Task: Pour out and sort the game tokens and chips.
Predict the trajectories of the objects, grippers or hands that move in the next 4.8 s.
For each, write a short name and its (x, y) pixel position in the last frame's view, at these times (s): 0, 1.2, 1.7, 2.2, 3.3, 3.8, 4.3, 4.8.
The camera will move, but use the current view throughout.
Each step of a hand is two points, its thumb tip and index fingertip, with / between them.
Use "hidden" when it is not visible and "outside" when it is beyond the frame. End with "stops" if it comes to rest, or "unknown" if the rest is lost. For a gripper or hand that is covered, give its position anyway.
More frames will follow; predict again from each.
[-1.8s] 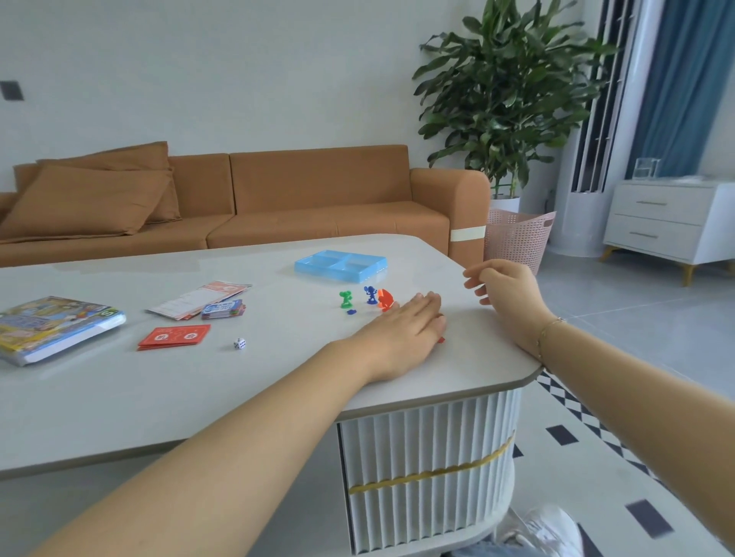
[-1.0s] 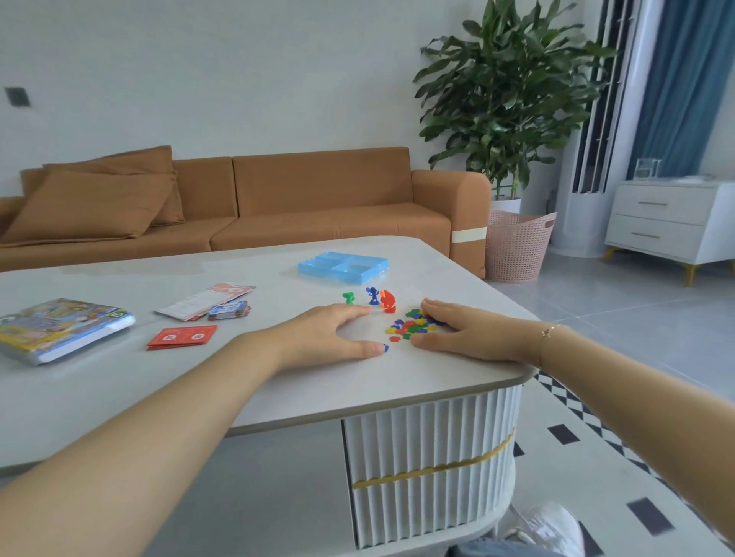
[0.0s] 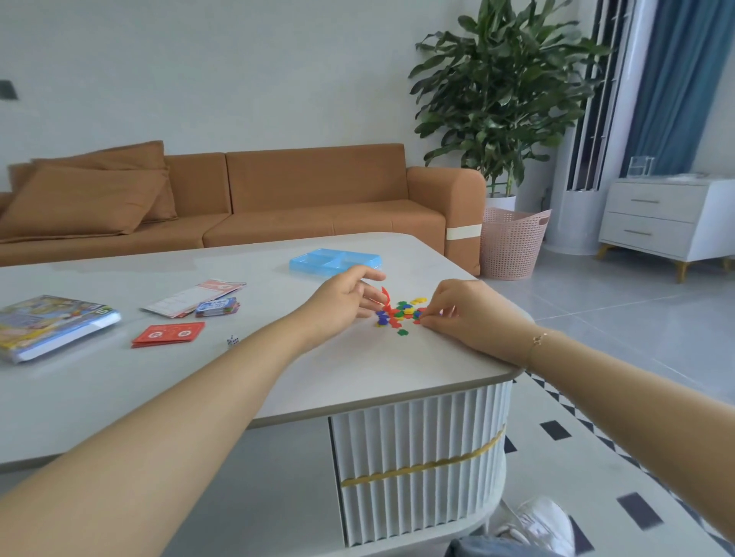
pile of colorful plastic chips: (402, 315) (391, 313) (361, 319) (367, 315) stops
stack of red cards: (169, 334) (169, 334) (169, 334) (169, 334) (175, 325) (145, 331) (65, 357) outside
bundle of play money: (217, 307) (217, 307) (217, 307) (217, 307) (217, 307) (219, 305) (210, 313) (200, 319)
left hand: (359, 283)/(384, 280) (352, 295)/(369, 299) (225, 334)/(227, 339) (310, 322)/(317, 321) (207, 328)/(202, 330) (186, 331)/(200, 324) (153, 351)/(155, 346) (94, 362)/(98, 350)
right hand: (418, 317)/(419, 318) (425, 305)/(410, 308) (387, 328)/(372, 333) (397, 325)/(378, 324) (244, 317)/(247, 289) (206, 320)/(214, 296) (207, 315)/(209, 308) (206, 321)/(197, 320)

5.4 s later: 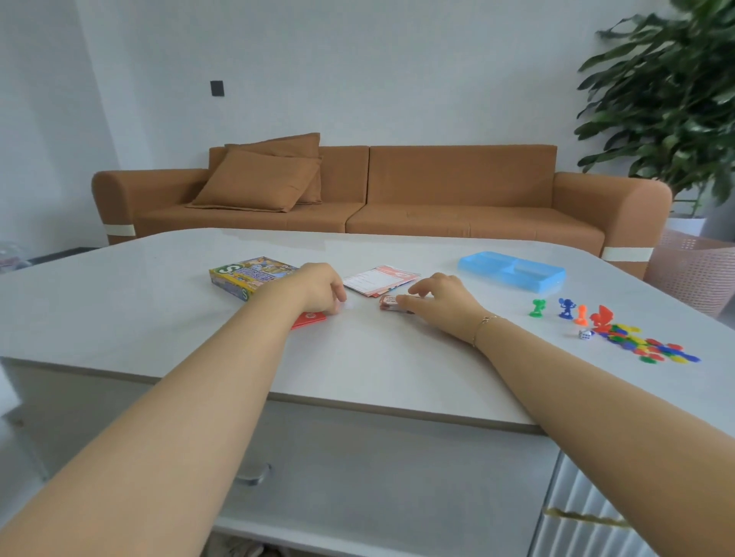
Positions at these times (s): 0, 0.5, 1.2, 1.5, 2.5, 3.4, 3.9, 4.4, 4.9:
bundle of play money: (396, 303) (400, 304) (400, 304) (403, 306) (338, 294) (316, 291) stops
single play banknote: (341, 307) (342, 308) (402, 281) (400, 302) hidden hidden hidden hidden hidden
white sheet with pink border: (378, 280) (378, 280) (378, 280) (378, 280) (375, 279) (408, 300) (423, 302) (374, 238) (266, 274)
colorful paper game board: hidden hidden hidden hidden (393, 277) (393, 277) (393, 277) (393, 277) (368, 283)
left hand: (336, 310)/(343, 302) (352, 311)/(344, 304) (394, 285)/(401, 281) (387, 301)/(397, 302) (328, 292)/(324, 294) (387, 311)/(392, 301) (428, 323)/(401, 300) (354, 245)/(346, 236) (241, 272)/(233, 265)
right hand: (398, 296)/(408, 301) (424, 278)/(419, 282) (449, 282)/(441, 274) (454, 279)/(443, 272) (399, 291)/(391, 270) (432, 284)/(416, 290) (433, 298)/(450, 302) (429, 246)/(427, 254) (374, 302)/(385, 285)

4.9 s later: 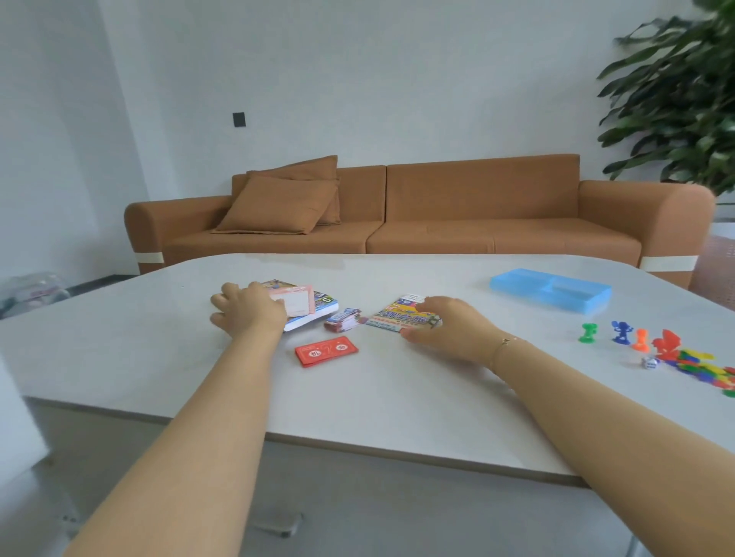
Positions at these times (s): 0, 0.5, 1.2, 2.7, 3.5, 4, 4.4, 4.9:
colorful paper game board: (404, 315) (436, 307) (578, 261) (557, 255) (569, 259) (545, 249) (575, 237) (540, 240)
left hand: (268, 301)/(259, 294) (353, 278)/(362, 263) (507, 263)/(492, 270) (528, 240)/(495, 250) (553, 250)/(512, 256) (496, 223)/(477, 234) (514, 220)/(511, 250) (449, 234)/(465, 242)
right hand: (406, 330)/(416, 311) (446, 304)/(455, 316) (563, 246)/(545, 277) (527, 256)/(521, 249) (545, 208)/(519, 236) (586, 234)/(570, 252) (589, 199)/(562, 202) (614, 194)/(596, 207)

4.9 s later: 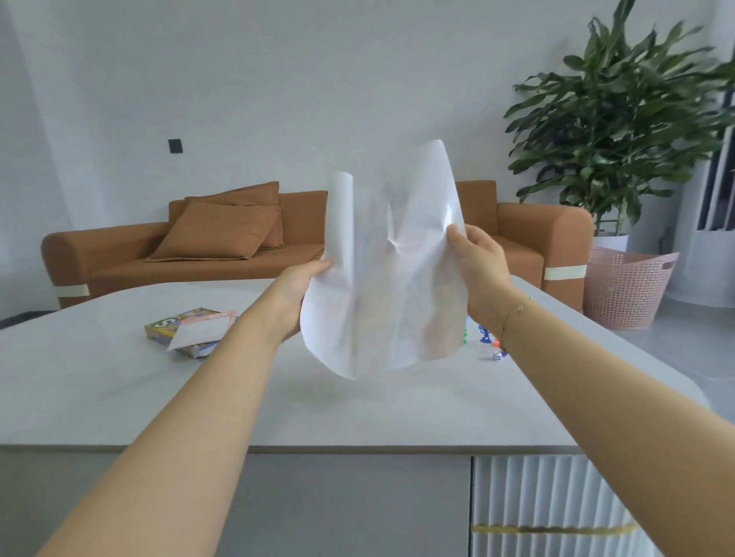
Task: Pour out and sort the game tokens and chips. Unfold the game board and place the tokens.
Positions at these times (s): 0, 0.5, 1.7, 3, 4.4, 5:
colorful paper game board: (387, 266) (346, 237) (365, 360) (391, 364) stops
green figure token: (462, 335) (462, 335) (462, 335) (462, 335) (442, 362) (463, 366)
red figure token: hidden (513, 340) (513, 340) (513, 340) (509, 324) (480, 369)
left hand: (334, 262)/(351, 268) (289, 254)/(286, 244) (307, 321)/(325, 318) (446, 321)/(447, 320) (445, 374)/(445, 364) (434, 343)/(447, 329)
right hand: (452, 228)/(441, 238) (464, 241)/(464, 235) (468, 334)/(458, 340) (511, 304)/(505, 301) (505, 328)/(506, 326) (488, 356)/(481, 349)

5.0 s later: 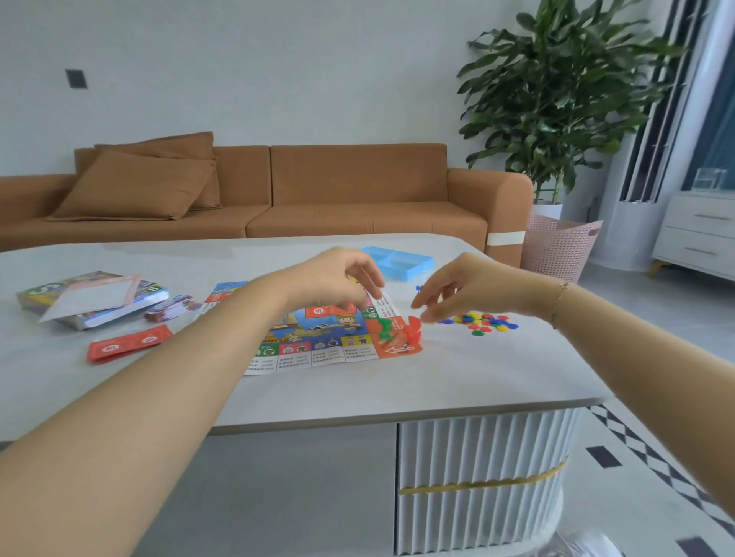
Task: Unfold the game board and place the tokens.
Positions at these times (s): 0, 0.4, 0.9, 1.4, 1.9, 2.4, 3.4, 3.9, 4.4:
small white die: (433, 317) (433, 317) (433, 317) (433, 317) (433, 317) (433, 317) (433, 317) (409, 284) hidden
blue figure token: (423, 295) (423, 295) (415, 284) (387, 329) (386, 339) (385, 339) (391, 337) stops
orange figure token: (434, 299) (434, 299) (432, 296) (400, 324) (401, 331) stops
left hand: (366, 305)/(380, 290) (411, 277)/(425, 270) (411, 281)/(415, 282) (385, 329)/(390, 326) (388, 340)/(390, 338) (385, 341)/(384, 337) (353, 312)/(355, 317) (321, 295)/(336, 294) (277, 304)/(278, 315)
right hand: (421, 318)/(414, 310) (436, 292)/(443, 293) (432, 297)/(436, 300) (409, 324)/(402, 325) (426, 316)/(411, 313) (409, 338)/(407, 334) (434, 312)/(429, 305) (404, 283)/(408, 283) (307, 313)/(311, 311)

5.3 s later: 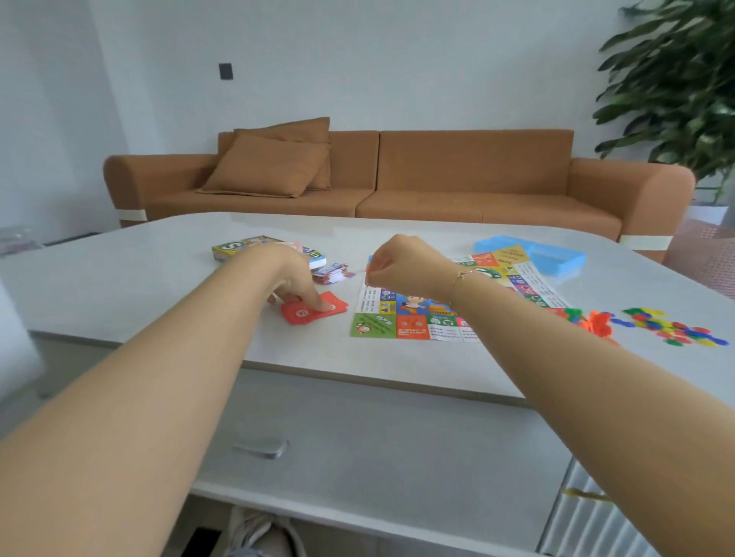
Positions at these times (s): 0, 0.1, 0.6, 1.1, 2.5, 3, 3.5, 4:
stack of red cards: (314, 308) (314, 309) (364, 273) (487, 333) (508, 246) (500, 289) stops
left hand: (333, 308)/(310, 296) (333, 311)/(306, 300) (382, 284)/(376, 273) (475, 342)/(467, 334) (469, 237)/(467, 228) (443, 279)/(472, 282) (447, 267)/(470, 266) (469, 333)/(445, 282)
right hand: (370, 275)/(370, 281) (374, 278)/(373, 284) (422, 263)/(418, 273) (527, 343)/(505, 328) (523, 240)/(525, 238) (512, 285)/(511, 281) (527, 265)/(527, 266) (609, 273)/(589, 277)

